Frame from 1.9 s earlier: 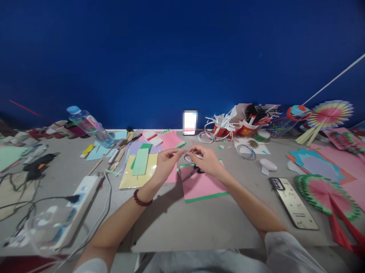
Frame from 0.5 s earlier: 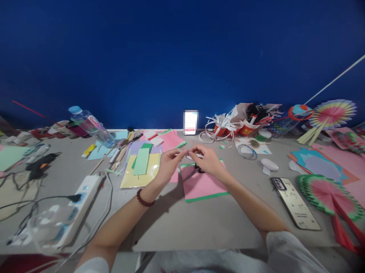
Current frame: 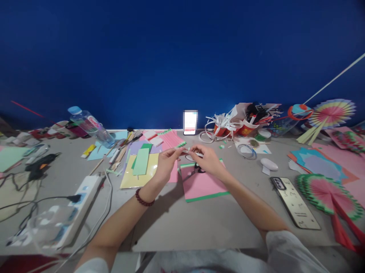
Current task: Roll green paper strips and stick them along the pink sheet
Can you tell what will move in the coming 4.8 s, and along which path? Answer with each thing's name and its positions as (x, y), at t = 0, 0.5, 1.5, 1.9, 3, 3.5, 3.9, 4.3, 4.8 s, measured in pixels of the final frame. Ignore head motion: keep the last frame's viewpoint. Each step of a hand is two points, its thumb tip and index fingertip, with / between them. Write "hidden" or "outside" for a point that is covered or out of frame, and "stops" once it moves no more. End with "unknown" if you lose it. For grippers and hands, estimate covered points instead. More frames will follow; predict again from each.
left hand: (183, 148)/(186, 151) (185, 148)/(187, 151) (185, 152)/(186, 151) (185, 151)/(185, 150) (185, 151)/(186, 151) (187, 155)/(185, 146) (188, 158)/(188, 149) (186, 154)/(188, 152) (183, 151)/(186, 151)

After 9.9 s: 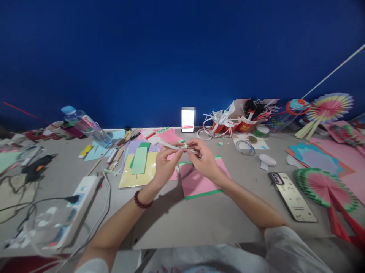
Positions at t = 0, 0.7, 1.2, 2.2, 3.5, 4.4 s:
light green paper strip with white backing: (181, 148) (181, 147) (188, 156) (183, 148) stops
left hand: (183, 151)/(185, 152) (182, 149)/(187, 149) (188, 163)/(194, 163) (183, 157)/(188, 153) (182, 154)/(186, 152) (182, 153)/(185, 152)
right hand: (189, 152)/(187, 145) (189, 151)/(187, 145) (189, 150)/(186, 139) (188, 151)/(184, 138) (188, 153)/(182, 141) (188, 151)/(185, 140)

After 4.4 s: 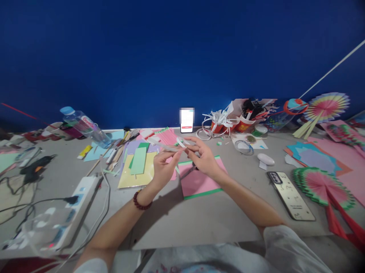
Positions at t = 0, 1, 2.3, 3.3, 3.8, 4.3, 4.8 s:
light green paper strip with white backing: (182, 146) (185, 159) (187, 158) (186, 159) (185, 159) (186, 159) (183, 158)
left hand: (180, 153)/(184, 152) (183, 161)/(188, 162) (183, 155)/(184, 151) (182, 155)/(186, 155) (181, 155)/(186, 156) (181, 155)/(186, 157) (184, 152)/(179, 147)
right hand: (186, 151)/(184, 139) (187, 157)/(182, 143) (188, 153)/(182, 149) (187, 152)/(182, 146) (186, 153)/(181, 145) (186, 153)/(182, 145) (187, 151)/(182, 150)

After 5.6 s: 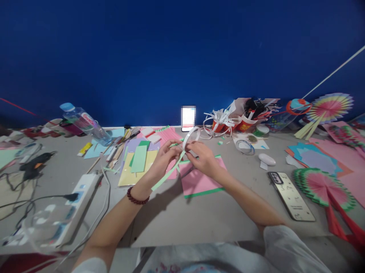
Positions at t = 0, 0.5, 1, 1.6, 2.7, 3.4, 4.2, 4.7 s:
light green paper strip with white backing: (182, 155) (182, 149) (175, 150) (179, 160) (190, 152) (185, 148) (172, 143) (172, 145)
black-handled scissors: (192, 168) (192, 168) (192, 168) (192, 168) (192, 168) (193, 166) (195, 159) (192, 157)
left hand: (180, 150)/(179, 143) (182, 152)/(183, 145) (185, 156)/(185, 153) (186, 156)/(190, 152) (187, 154)/(188, 161) (181, 148)/(182, 155) (170, 137)/(173, 145) (171, 139)/(172, 147)
right hand: (187, 152)/(182, 153) (185, 153)/(182, 151) (185, 154)/(183, 158) (192, 149)/(186, 149) (206, 140)/(200, 139) (200, 166)/(195, 166) (208, 158)/(196, 170) (203, 153)/(194, 169)

